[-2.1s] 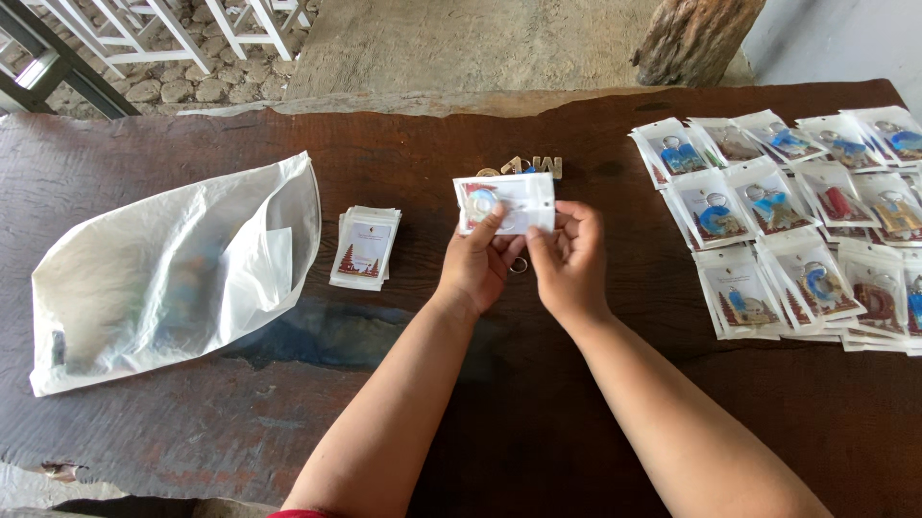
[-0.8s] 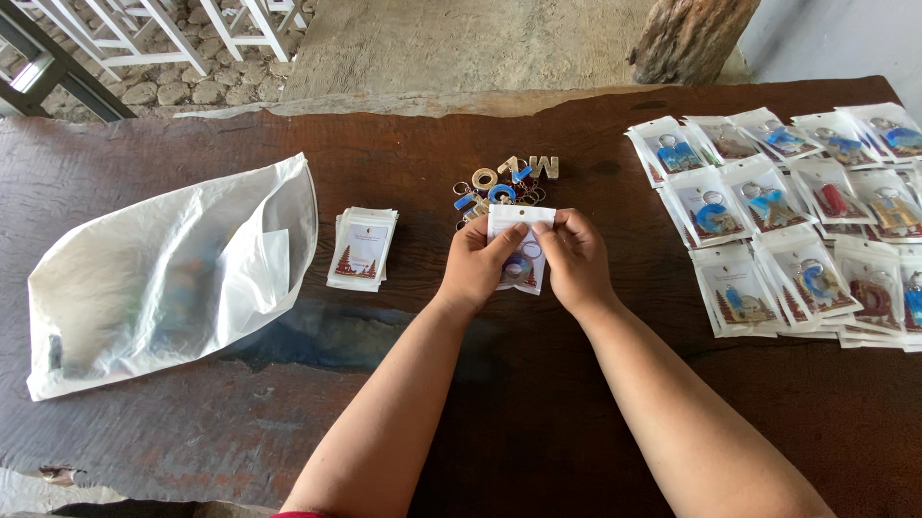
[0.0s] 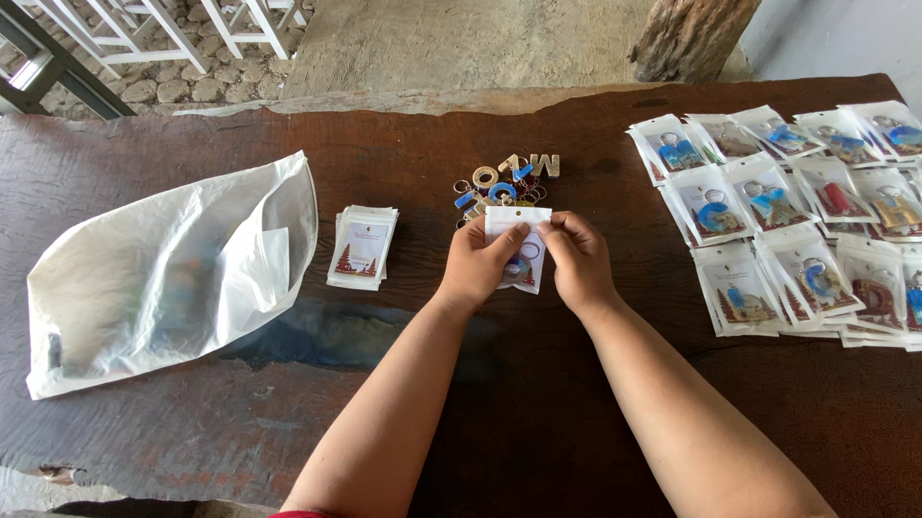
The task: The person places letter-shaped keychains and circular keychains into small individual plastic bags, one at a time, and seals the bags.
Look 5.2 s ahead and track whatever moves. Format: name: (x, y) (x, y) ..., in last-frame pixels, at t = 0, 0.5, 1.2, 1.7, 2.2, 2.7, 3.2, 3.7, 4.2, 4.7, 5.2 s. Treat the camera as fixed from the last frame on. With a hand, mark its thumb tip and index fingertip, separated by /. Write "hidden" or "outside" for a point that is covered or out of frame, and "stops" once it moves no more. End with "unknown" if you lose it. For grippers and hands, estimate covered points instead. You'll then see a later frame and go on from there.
left hand: (531, 224)/(525, 231) (533, 227)/(524, 231) (529, 228)/(522, 233) (531, 226)/(524, 236) (531, 226)/(522, 238) (522, 224)/(513, 235) (528, 224)/(518, 240) (506, 210)/(515, 236) (486, 204)/(504, 231) (484, 202)/(511, 227) (528, 221)/(523, 237)
right hand: (542, 226)/(542, 233) (542, 225)/(542, 233) (539, 228)/(537, 235) (538, 223)/(544, 237) (537, 225)/(538, 241) (531, 225)/(535, 239) (529, 225)/(534, 241) (541, 218)/(548, 241) (549, 219)/(544, 248) (552, 222)/(548, 252) (557, 216)/(551, 229)

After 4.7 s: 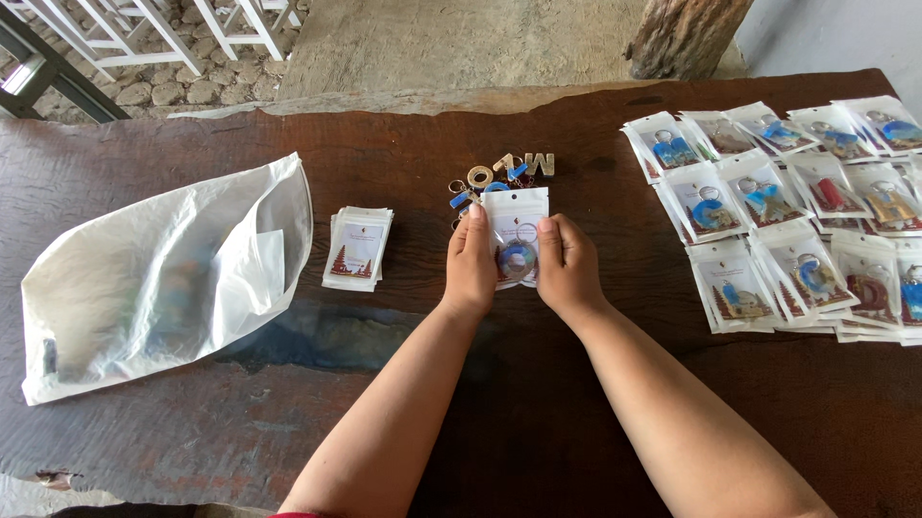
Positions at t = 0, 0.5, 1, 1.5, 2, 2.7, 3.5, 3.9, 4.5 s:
small plastic bag with blue round keychain: (514, 237) (525, 242) (524, 245) (526, 248) (526, 256) (530, 255) (490, 214) (493, 214) (514, 205)
left hand: (479, 202)/(506, 226) (524, 220)/(518, 236) (524, 220)/(518, 233) (525, 224)/(519, 234) (505, 215)/(512, 236) (500, 211)/(513, 240) (467, 204)/(487, 225) (468, 201)/(495, 223) (501, 214)/(507, 231)
right hand: (548, 220)/(544, 251) (552, 215)/(546, 228) (540, 221)/(541, 237) (540, 221)/(543, 240) (546, 215)/(540, 239) (575, 203)/(558, 239) (551, 216)/(538, 246) (538, 220)/(532, 255) (507, 245)/(537, 224)

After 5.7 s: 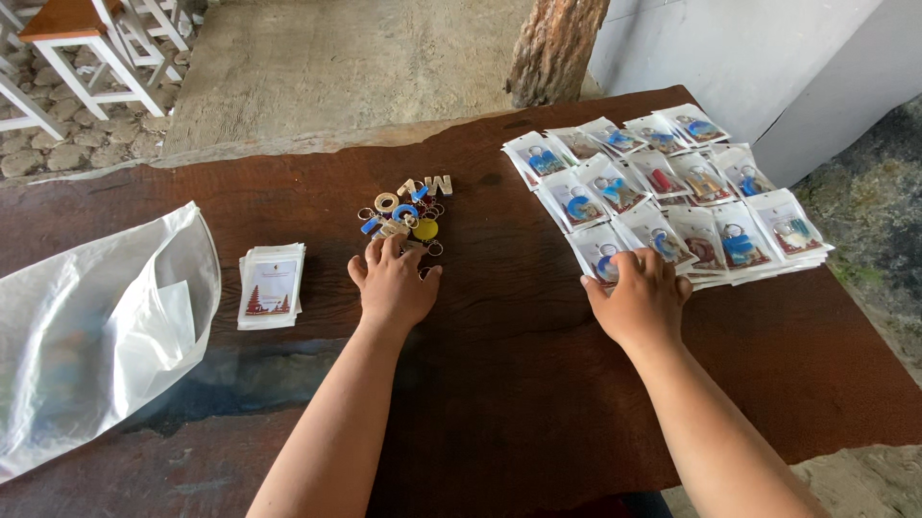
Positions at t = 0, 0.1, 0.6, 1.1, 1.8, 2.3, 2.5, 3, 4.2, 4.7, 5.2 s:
small plastic bag with blue round keychain: (602, 255) (601, 254) (584, 249) stops
small plastic bag with printed card: (271, 285) (271, 285) (271, 285) (271, 285) (288, 258) (424, 239) (437, 235) (416, 227) (426, 223) (433, 227) (425, 226)
left hand: (439, 272)/(425, 253) (439, 271)/(425, 254) (428, 268)/(397, 238) (366, 257)/(353, 230) (302, 277)/(263, 249) (422, 271)/(416, 209) (433, 272)/(426, 213) (432, 250)/(432, 231) (433, 254)/(431, 237) (419, 243)/(422, 239) (407, 246)/(407, 242)
right hand: (590, 282)/(616, 266) (590, 282)/(615, 263) (547, 277)/(566, 251) (419, 252)/(426, 238) (418, 258)/(422, 250) (427, 235)/(430, 229) (444, 228)/(449, 234) (437, 226)/(454, 244) (432, 237)/(447, 251) (423, 237)/(436, 252) (429, 252)/(436, 259)

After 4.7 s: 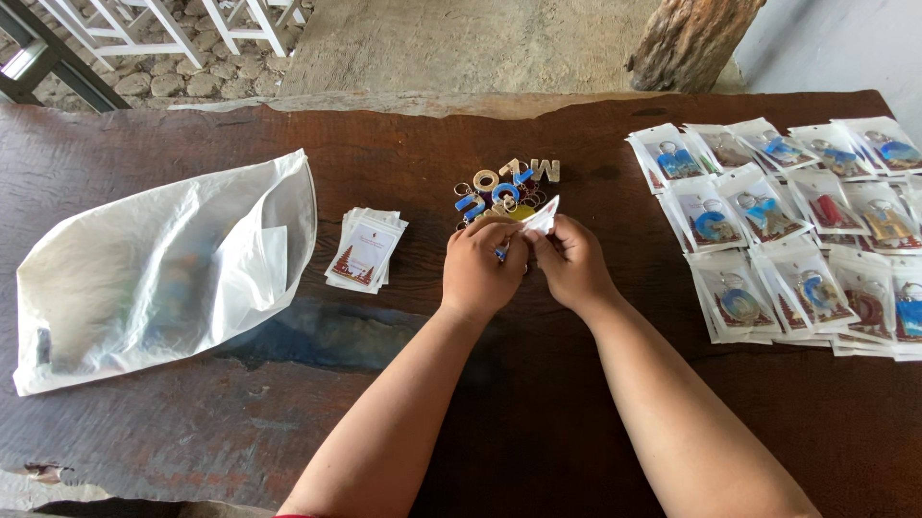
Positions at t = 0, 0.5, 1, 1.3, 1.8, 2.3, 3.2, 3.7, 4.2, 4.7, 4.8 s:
small plastic bag with printed card: (537, 222) (528, 218) (546, 203) (499, 221) (463, 225) (469, 227) (455, 224) (451, 224) (456, 225) (449, 224) (448, 224)
yellow round keychain: (523, 213) (523, 213) (523, 213) (523, 213) (523, 213) (523, 213) (523, 213) (533, 226) (542, 227) (537, 234) (514, 249)
left hand: (519, 236)/(523, 232) (504, 236)/(505, 231) (513, 221)/(505, 229) (460, 199)/(518, 214) (419, 199)/(475, 186) (407, 211)/(483, 189) (400, 203)/(465, 190) (396, 201)/(455, 189) (401, 200)/(462, 188) (393, 201)/(453, 186) (392, 201)/(452, 184)
right hand: (524, 230)/(534, 248) (525, 245)/(531, 255) (546, 219)/(543, 233) (515, 238)/(512, 247) (490, 249)/(511, 260) (472, 291)/(475, 240) (528, 230)/(531, 232) (537, 240)/(544, 239) (533, 233)/(559, 213) (518, 240)/(531, 238) (502, 253)/(507, 242)

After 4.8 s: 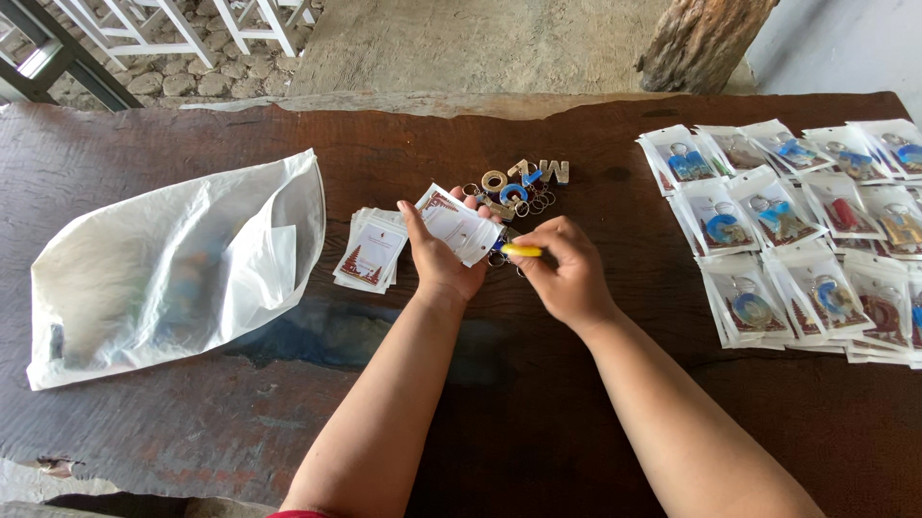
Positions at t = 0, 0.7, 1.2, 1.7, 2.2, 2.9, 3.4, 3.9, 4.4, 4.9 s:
small plastic bag with printed card: (457, 224) (465, 231) (466, 229) (482, 231) (469, 228) (499, 225) (515, 214) (543, 213) (546, 238) (530, 252)
yellow round keychain: (523, 250) (490, 251) (471, 232) (479, 219) (462, 218) (485, 211) (493, 209) (524, 220) (534, 257) (532, 271)
left hand: (401, 202)/(460, 185) (405, 209)/(467, 191) (412, 204)/(472, 194) (473, 206)/(507, 202) (451, 199)/(485, 190) (488, 208)/(501, 205) (504, 206)/(494, 204) (533, 223)/(527, 215) (535, 230)/(534, 231) (532, 223)/(527, 233)
right hand: (511, 254)/(515, 243) (510, 255)/(505, 249) (483, 275)/(495, 248) (472, 304)/(478, 237) (480, 292)/(491, 240) (497, 276)/(502, 224) (543, 238)/(533, 214) (574, 215)/(584, 197) (564, 218)/(586, 197) (541, 227)/(542, 237)

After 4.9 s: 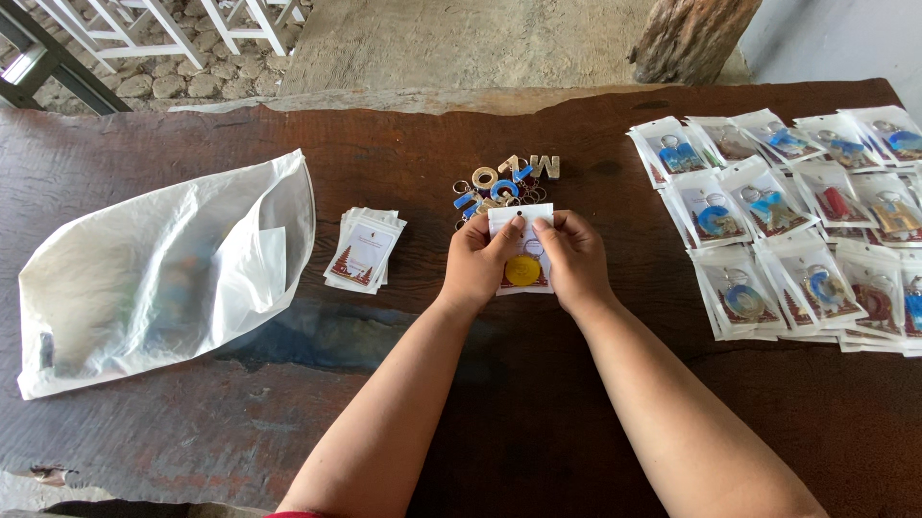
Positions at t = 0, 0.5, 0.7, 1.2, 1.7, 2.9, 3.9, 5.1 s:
right hand: (531, 224)/(533, 234) (536, 223)/(536, 236) (536, 225)/(537, 240) (534, 225)/(532, 237) (529, 228)/(527, 243) (537, 222)/(536, 244) (555, 211)/(553, 245) (561, 211)/(554, 243)

